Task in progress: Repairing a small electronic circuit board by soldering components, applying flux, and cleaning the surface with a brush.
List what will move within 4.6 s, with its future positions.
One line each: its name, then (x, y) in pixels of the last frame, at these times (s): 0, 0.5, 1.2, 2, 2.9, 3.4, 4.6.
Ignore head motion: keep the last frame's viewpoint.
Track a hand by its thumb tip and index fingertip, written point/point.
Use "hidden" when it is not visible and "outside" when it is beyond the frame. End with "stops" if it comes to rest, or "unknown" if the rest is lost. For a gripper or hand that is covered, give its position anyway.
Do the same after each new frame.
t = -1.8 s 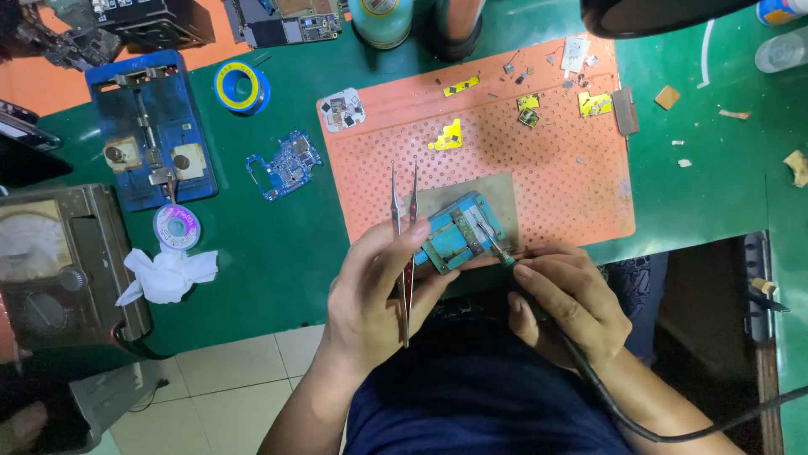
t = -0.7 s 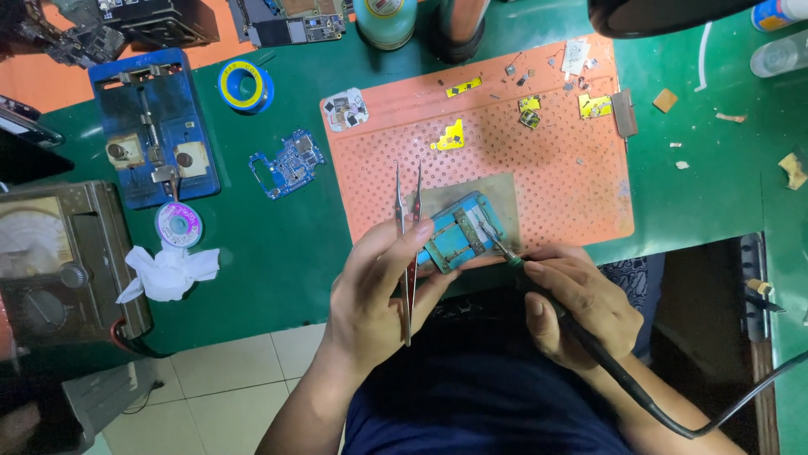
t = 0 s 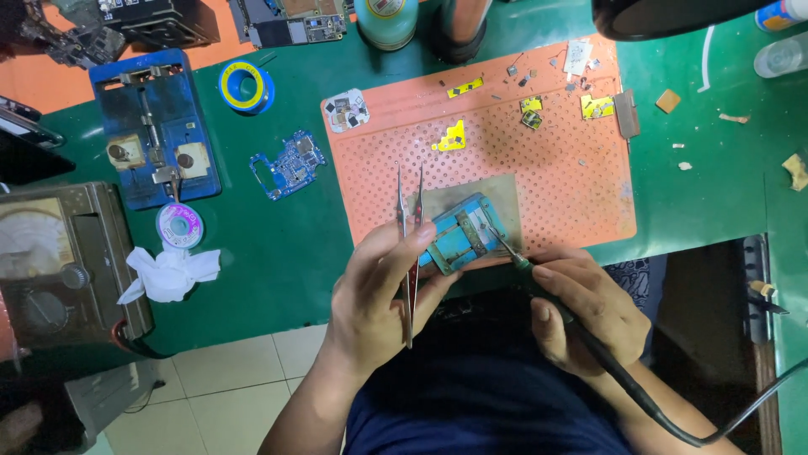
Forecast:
right hand: (539, 306)/(541, 278) (516, 300)/(523, 278) (519, 303)/(526, 280) (544, 299)/(544, 272) (537, 300)/(535, 274) (526, 306)/(532, 284) (520, 306)/(522, 284)

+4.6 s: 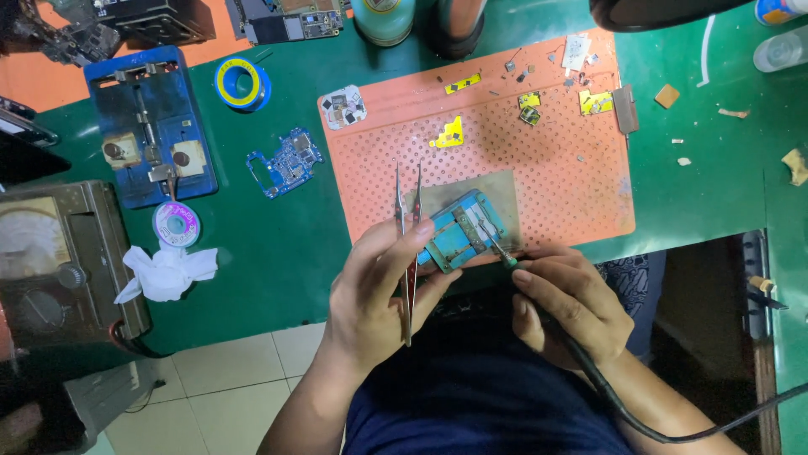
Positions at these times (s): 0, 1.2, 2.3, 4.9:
teal circuit board holder with small board: (461, 231) (461, 232) (463, 232) (460, 197)

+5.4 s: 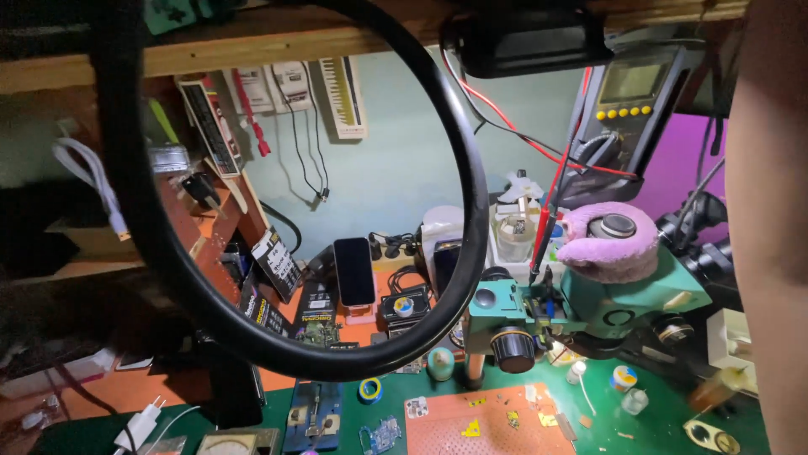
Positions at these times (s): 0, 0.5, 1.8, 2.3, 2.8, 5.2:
right hand: (779, 277)/(782, 270) (666, 219)/(677, 195) outside outside outside unknown

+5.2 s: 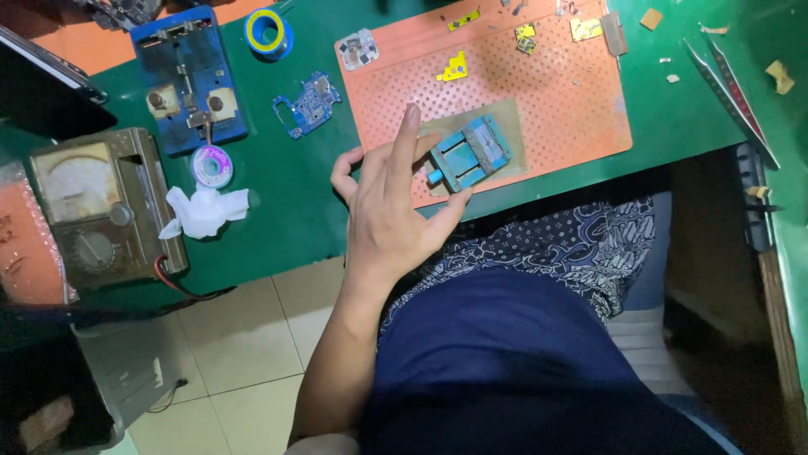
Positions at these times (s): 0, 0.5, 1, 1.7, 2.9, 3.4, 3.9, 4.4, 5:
teal circuit board holder with small board: (470, 154) (454, 164) (452, 163) (455, 166) (457, 159) (456, 157) (456, 157) (441, 163) (428, 176)
purple and white toothbrush: hidden (531, 183) (515, 189) (529, 186) (581, 178) outside (786, 81) stops
crumpled white tissue: (205, 211) (205, 211) (205, 211) (205, 211) (205, 211) (205, 211) (334, 207) (465, 120) (432, 123)
left hand: (472, 188)/(413, 115) (468, 190)/(380, 136) (462, 187)/(377, 133) (460, 195)/(369, 137) (454, 191)/(378, 122) (346, 204)/(282, 165) (348, 248)/(341, 237) (453, 193)/(402, 112) (451, 190)/(381, 111)

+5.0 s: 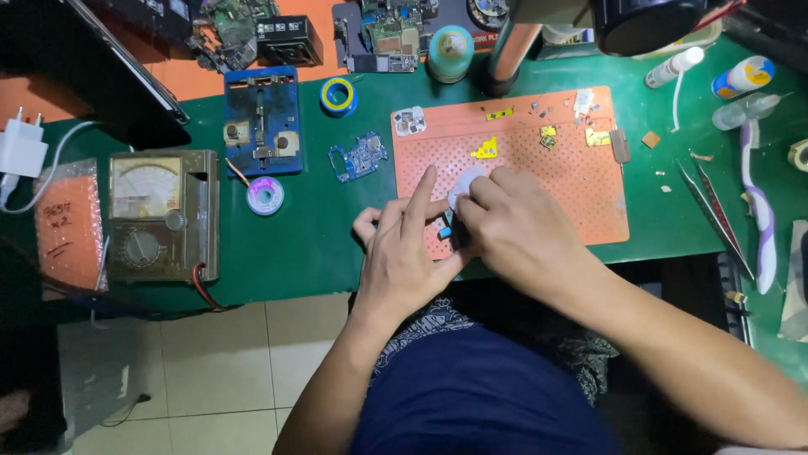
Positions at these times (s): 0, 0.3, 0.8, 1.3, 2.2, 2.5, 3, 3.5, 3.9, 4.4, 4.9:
teal circuit board holder with small board: (454, 229) (460, 227) (469, 220) (467, 224) (454, 230) (453, 231) (475, 218) (485, 222) stops
crumpled white tissue: (466, 186) (475, 202) (506, 189) (485, 181) (468, 193) (467, 193) (504, 197) (588, 221) (697, 232) (761, 185) (761, 185)
left hand: (474, 244)/(430, 171) (472, 249)/(429, 170) (482, 252)/(436, 173) (481, 253)/(435, 174) (463, 249)/(432, 171) (461, 250)/(435, 171) (480, 253)/(435, 175) (485, 248)/(445, 183) (484, 242)/(449, 182) (484, 245)/(445, 173) (474, 249)/(441, 172)
right hand: (472, 217)/(470, 213) (484, 218)/(481, 223) (500, 219)/(496, 201) (495, 202)/(494, 200) (467, 225)/(460, 215) (461, 225)/(457, 216) (495, 237)/(491, 207) (586, 230)/(589, 225) (682, 240)/(685, 235) (748, 162)/(781, 144) (646, 73)/(693, 72)

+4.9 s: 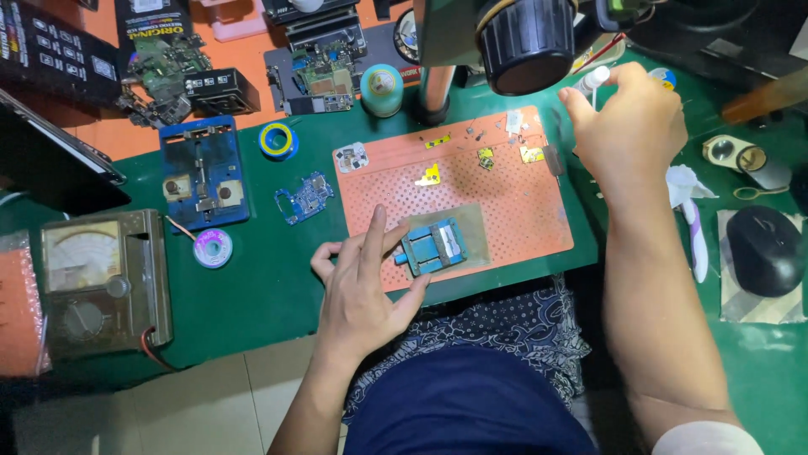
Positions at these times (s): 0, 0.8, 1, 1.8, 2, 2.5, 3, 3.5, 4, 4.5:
small white flux tube: (591, 82) (506, 262) (500, 261) (497, 261) (497, 262) (585, 196) (589, 98) stops
right hand: (566, 94)/(607, 90) (503, 269)/(508, 251) (498, 268)/(502, 250) (495, 265)/(498, 250) (495, 265)/(498, 250) (577, 204)/(614, 181) (580, 112)/(602, 96) (584, 114)/(601, 106) (680, 113)/(692, 92) (621, 41)/(636, 34)

